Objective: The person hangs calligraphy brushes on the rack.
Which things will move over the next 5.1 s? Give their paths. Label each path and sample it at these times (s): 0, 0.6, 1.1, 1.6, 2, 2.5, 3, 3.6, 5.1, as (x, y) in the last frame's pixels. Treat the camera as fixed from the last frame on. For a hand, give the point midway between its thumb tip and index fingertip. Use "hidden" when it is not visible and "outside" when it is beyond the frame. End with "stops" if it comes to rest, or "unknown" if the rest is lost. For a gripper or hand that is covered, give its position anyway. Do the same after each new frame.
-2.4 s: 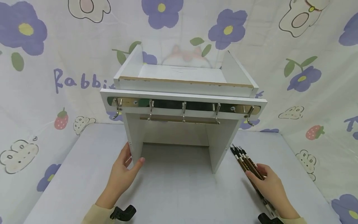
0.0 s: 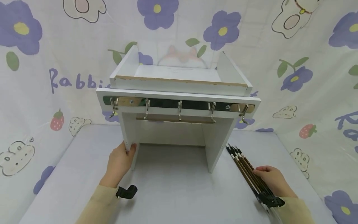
reddish-brown calligraphy brush: (257, 175) (257, 175) (255, 173) (255, 173) (255, 172) (255, 172) (267, 169) (271, 160) (255, 163)
right hand: (251, 165) (250, 166) (248, 166) (249, 166) (248, 166) (250, 166) (260, 161) (263, 153) (250, 157)

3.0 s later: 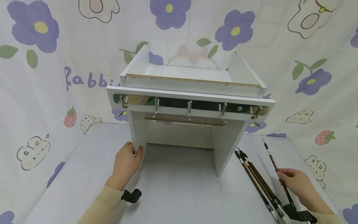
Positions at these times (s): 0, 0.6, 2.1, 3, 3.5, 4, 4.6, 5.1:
reddish-brown calligraphy brush: (279, 175) (284, 166) (268, 169) (264, 168) (262, 166) (252, 162) (240, 153) (240, 152)
right hand: (271, 166) (275, 159) (261, 162) (257, 162) (255, 161) (245, 159) (235, 153) (234, 151)

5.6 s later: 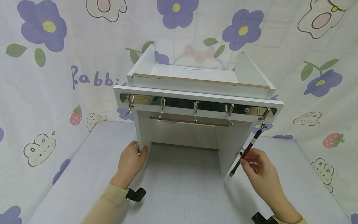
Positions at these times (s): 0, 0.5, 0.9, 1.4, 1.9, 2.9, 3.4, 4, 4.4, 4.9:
brown calligraphy brush: (266, 179) (266, 179) (266, 179) (266, 179) (266, 179) (266, 180) (266, 180) (269, 180) (283, 178) (282, 168)
right hand: (241, 152) (247, 153) (254, 156) (259, 161) (261, 167) (260, 171) (259, 171) (262, 171) (270, 165) (272, 155)

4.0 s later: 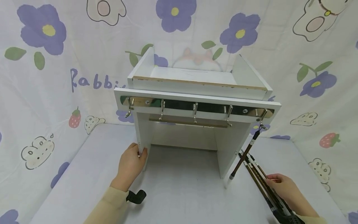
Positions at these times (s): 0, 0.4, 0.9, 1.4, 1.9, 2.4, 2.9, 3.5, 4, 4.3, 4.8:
brown calligraphy brush: (267, 180) (281, 177) (280, 168) (283, 161) (279, 159) (263, 161) (251, 161) (245, 161) (244, 160) (244, 159) (244, 163)
right hand: (261, 172) (269, 165) (271, 155) (275, 151) (272, 151) (258, 155) (247, 157) (242, 158) stops

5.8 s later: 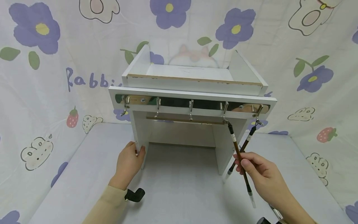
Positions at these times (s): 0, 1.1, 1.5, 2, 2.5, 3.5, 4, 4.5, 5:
brown calligraphy brush: (241, 161) (241, 159) (235, 160) (225, 157) (218, 152) (214, 148) stops
right hand: (236, 156) (236, 154) (232, 156) (224, 155) (216, 150) (219, 150) (231, 156) (245, 158) (253, 159)

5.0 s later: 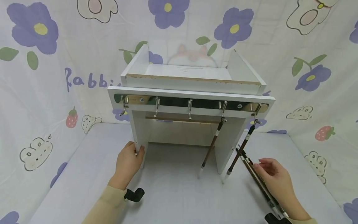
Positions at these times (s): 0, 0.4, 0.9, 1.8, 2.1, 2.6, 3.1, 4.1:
black calligraphy brush: (261, 177) (261, 177) (261, 177) (261, 176) (262, 175) (268, 163) (270, 158) (274, 150)
right hand: (252, 158) (257, 162) (257, 167) (255, 169) (256, 169) (261, 159) (263, 151) (266, 148)

